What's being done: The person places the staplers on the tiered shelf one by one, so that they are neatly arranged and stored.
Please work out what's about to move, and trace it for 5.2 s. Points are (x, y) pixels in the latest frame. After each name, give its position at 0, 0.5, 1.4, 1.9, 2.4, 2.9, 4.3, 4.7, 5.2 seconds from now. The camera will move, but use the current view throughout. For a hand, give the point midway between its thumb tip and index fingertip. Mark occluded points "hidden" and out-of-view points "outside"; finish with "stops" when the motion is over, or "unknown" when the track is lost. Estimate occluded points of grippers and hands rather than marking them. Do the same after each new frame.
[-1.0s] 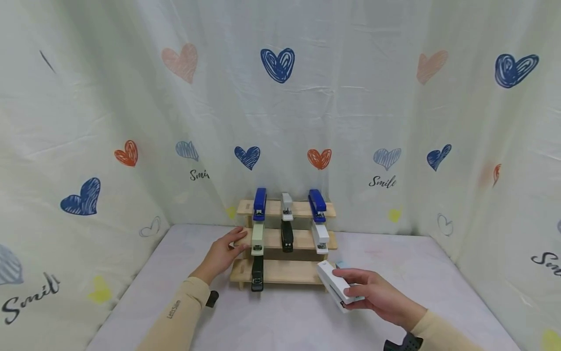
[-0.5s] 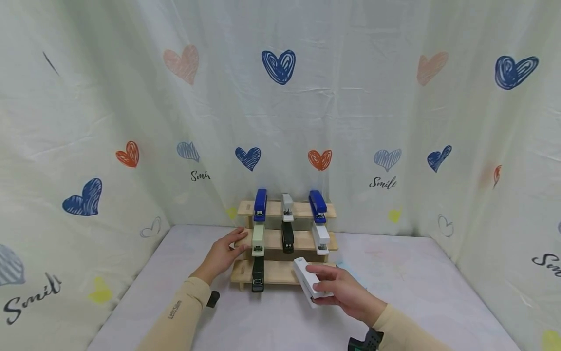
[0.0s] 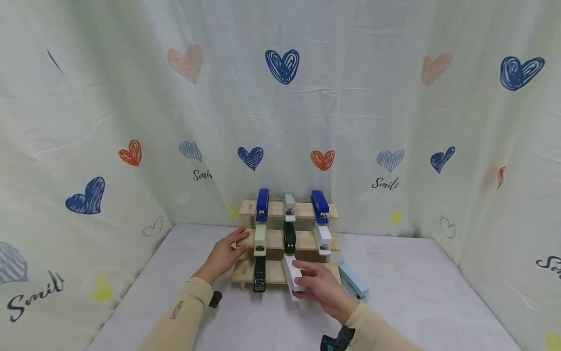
right hand: (291, 275) (286, 274) (285, 271) (285, 270) (285, 270) (284, 270) (359, 265) (355, 279) (352, 282)

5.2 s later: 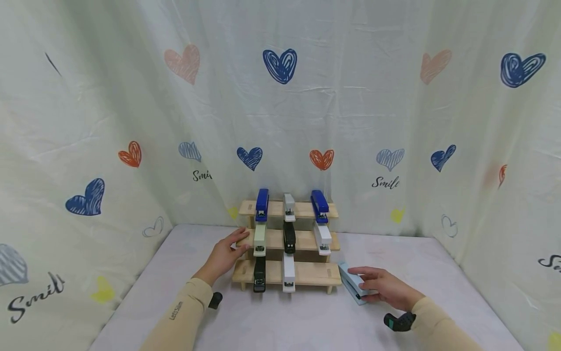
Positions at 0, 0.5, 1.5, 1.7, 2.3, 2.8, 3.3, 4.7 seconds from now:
light blue stapler: (353, 282) (353, 282) (366, 288) (369, 288) (370, 287) (359, 286) (336, 283) hidden
right hand: (352, 282) (352, 282) (368, 287) (372, 287) (372, 286) (361, 284) (337, 280) unknown

